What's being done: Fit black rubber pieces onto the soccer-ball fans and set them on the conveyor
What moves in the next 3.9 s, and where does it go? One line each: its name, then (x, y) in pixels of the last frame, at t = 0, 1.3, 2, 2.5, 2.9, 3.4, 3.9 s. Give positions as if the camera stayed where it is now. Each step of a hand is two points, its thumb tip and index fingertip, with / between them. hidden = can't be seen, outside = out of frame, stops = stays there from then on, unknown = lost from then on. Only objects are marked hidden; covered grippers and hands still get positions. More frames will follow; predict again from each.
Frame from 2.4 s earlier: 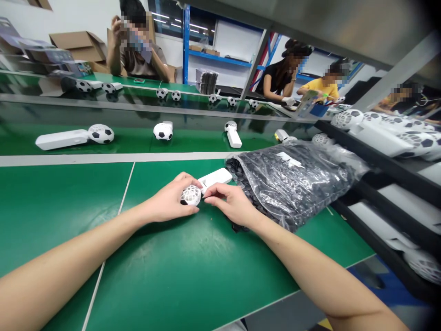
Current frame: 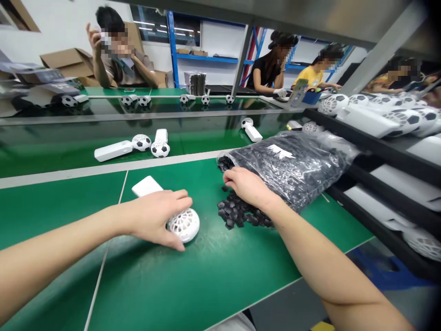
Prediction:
white soccer-ball handheld fan: (171, 212) (168, 215) (172, 213) (173, 194) (178, 191) stops
black pentagon rubber piece: hidden (193, 206) (193, 205) (180, 205) stops
black pentagon rubber piece: hidden hidden hidden hidden (214, 185) (197, 204) (196, 202)
left hand: (185, 249)/(186, 220) (201, 213)/(196, 184) (202, 209)/(197, 189) (173, 200)/(197, 183) (183, 206)/(198, 182) (202, 211)/(198, 178) (202, 211)/(198, 183)
right hand: (229, 182)/(227, 185) (196, 207)/(197, 196) (194, 206)/(193, 187) (225, 191)/(223, 190) (215, 187)/(211, 183) (201, 204)/(197, 212) (195, 205)/(195, 182)

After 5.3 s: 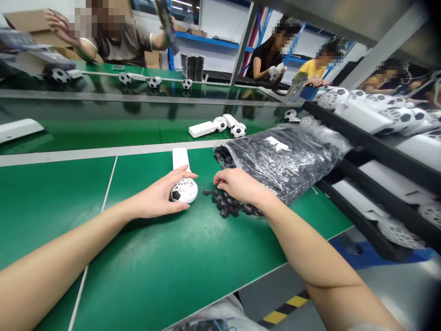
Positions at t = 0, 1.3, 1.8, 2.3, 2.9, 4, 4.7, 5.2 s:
white soccer-ball handheld fan: (183, 177) (185, 179) (185, 176) (184, 175) (190, 184) stops
black pentagon rubber piece: hidden hidden hidden (203, 193) (193, 192) (188, 199) stops
left hand: (188, 206)/(197, 178) (193, 203)/(198, 183) (194, 199)/(196, 178) (182, 195)/(188, 174) (178, 204)/(191, 181) (187, 205)/(191, 186) (187, 200)/(191, 184) (187, 201)/(191, 187)
right hand: (219, 184)/(215, 187) (190, 198)/(198, 190) (191, 197)/(199, 187) (205, 191)/(206, 189) (199, 191)/(196, 192) (189, 199)/(195, 198) (189, 196)/(193, 194) (188, 197)/(193, 193)

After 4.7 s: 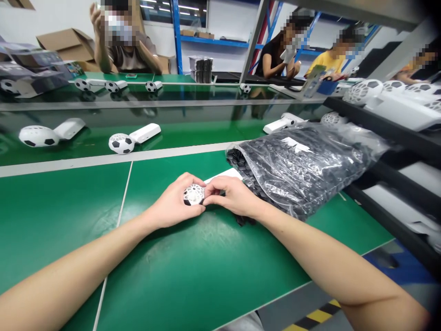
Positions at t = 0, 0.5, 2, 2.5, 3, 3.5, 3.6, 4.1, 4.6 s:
white soccer-ball handheld fan: (205, 188) (205, 190) (153, 130) stops
white soccer-ball handheld fan: (52, 133) (52, 133) (52, 133) (108, 138) (173, 193) (182, 193) (183, 192) (185, 193) (186, 198)
black pentagon rubber piece: hidden hidden hidden hidden hidden (224, 179) (222, 179) (209, 194) (202, 200)
left hand: (202, 206)/(205, 189) (201, 207)/(205, 192) (137, 126)/(132, 120) (122, 157)/(115, 154) (190, 207)/(184, 185) (206, 197)/(192, 175) (206, 198)/(193, 175) (204, 200)/(198, 171) (210, 204)/(205, 176)

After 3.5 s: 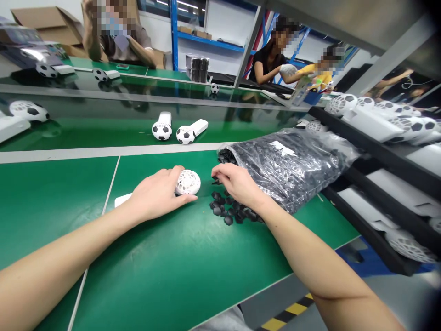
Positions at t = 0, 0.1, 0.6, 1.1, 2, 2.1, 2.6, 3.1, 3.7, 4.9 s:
white soccer-ball handheld fan: (172, 188) (174, 187) (175, 188) (176, 192) (185, 191) (184, 189) (180, 183) (174, 182) (181, 182) (189, 182)
black pentagon rubber piece: (214, 177) (213, 177) (199, 192) (192, 197) (188, 195) (184, 194) (181, 192) (178, 192) (175, 190) hidden
black pentagon rubber piece: hidden hidden hidden hidden hidden hidden (210, 181) (194, 192) (192, 194) (180, 200)
left hand: (196, 195)/(183, 173) (196, 196)/(184, 173) (194, 198)/(189, 169) (199, 202)/(196, 174) (184, 195)/(193, 171) (179, 193)/(193, 170) (176, 189)/(196, 171) (200, 199)/(194, 173) (197, 199)/(194, 174) (195, 212)/(201, 185)
right hand: (219, 175)/(211, 177) (218, 177)/(209, 177) (205, 193)/(202, 194) (195, 198)/(196, 179) (219, 183)/(218, 181) (218, 183)/(216, 183) (211, 182)/(208, 182) (198, 192)/(190, 190) (207, 191)/(209, 186) (209, 190)/(203, 192)

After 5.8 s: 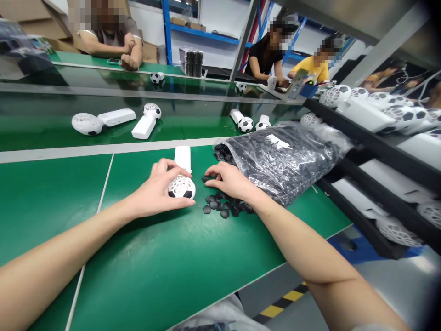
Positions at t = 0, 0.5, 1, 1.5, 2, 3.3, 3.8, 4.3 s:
white soccer-ball handheld fan: (182, 175) (181, 173) (189, 179) (188, 183) (180, 188) hidden (122, 118) (122, 118)
white soccer-ball handheld fan: (102, 120) (102, 120) (102, 120) (102, 120) (102, 120) hidden (173, 200) (166, 200)
black pentagon rubber piece: (206, 178) (200, 181) (193, 188) (188, 193) (182, 198) hidden hidden hidden
black pentagon rubber piece: hidden hidden hidden hidden hidden hidden (208, 185) (194, 189)
left hand: (191, 202)/(191, 179) (177, 194)/(185, 174) (173, 198)/(189, 182) (188, 201)/(191, 181) (179, 201)/(184, 183) unknown
right hand: (205, 181)/(205, 175) (204, 181)/(200, 182) (197, 190)/(196, 193) (186, 195)/(181, 199) (185, 194)/(195, 190) unknown

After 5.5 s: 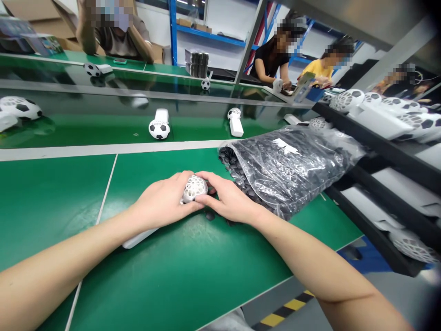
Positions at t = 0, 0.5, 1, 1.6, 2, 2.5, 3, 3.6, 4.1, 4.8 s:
white soccer-ball handheld fan: (178, 203) (175, 205) (173, 185) (174, 183) (174, 184) (173, 184) (173, 182) (185, 177) (189, 182) (189, 182)
black pentagon rubber piece: (196, 199) (195, 200) (180, 196) (179, 195) (179, 197) (179, 198) (177, 195) hidden hidden hidden
left hand: (203, 201)/(197, 182) (193, 206)/(194, 177) (172, 188)/(197, 173) (202, 208)/(196, 175) (202, 209)/(196, 179) (202, 208)/(196, 180) (198, 202)/(195, 181) (187, 201)/(197, 176) (197, 208)/(204, 186) (197, 204)/(202, 183)
right hand: (199, 198)/(194, 177) (213, 181)/(213, 182) (214, 195)/(215, 198) (199, 199)/(194, 201) (194, 198)/(193, 180) (196, 199)/(193, 178) (198, 193)/(194, 179) (219, 190)/(218, 188) (205, 196)/(198, 203) (195, 202)/(202, 192)

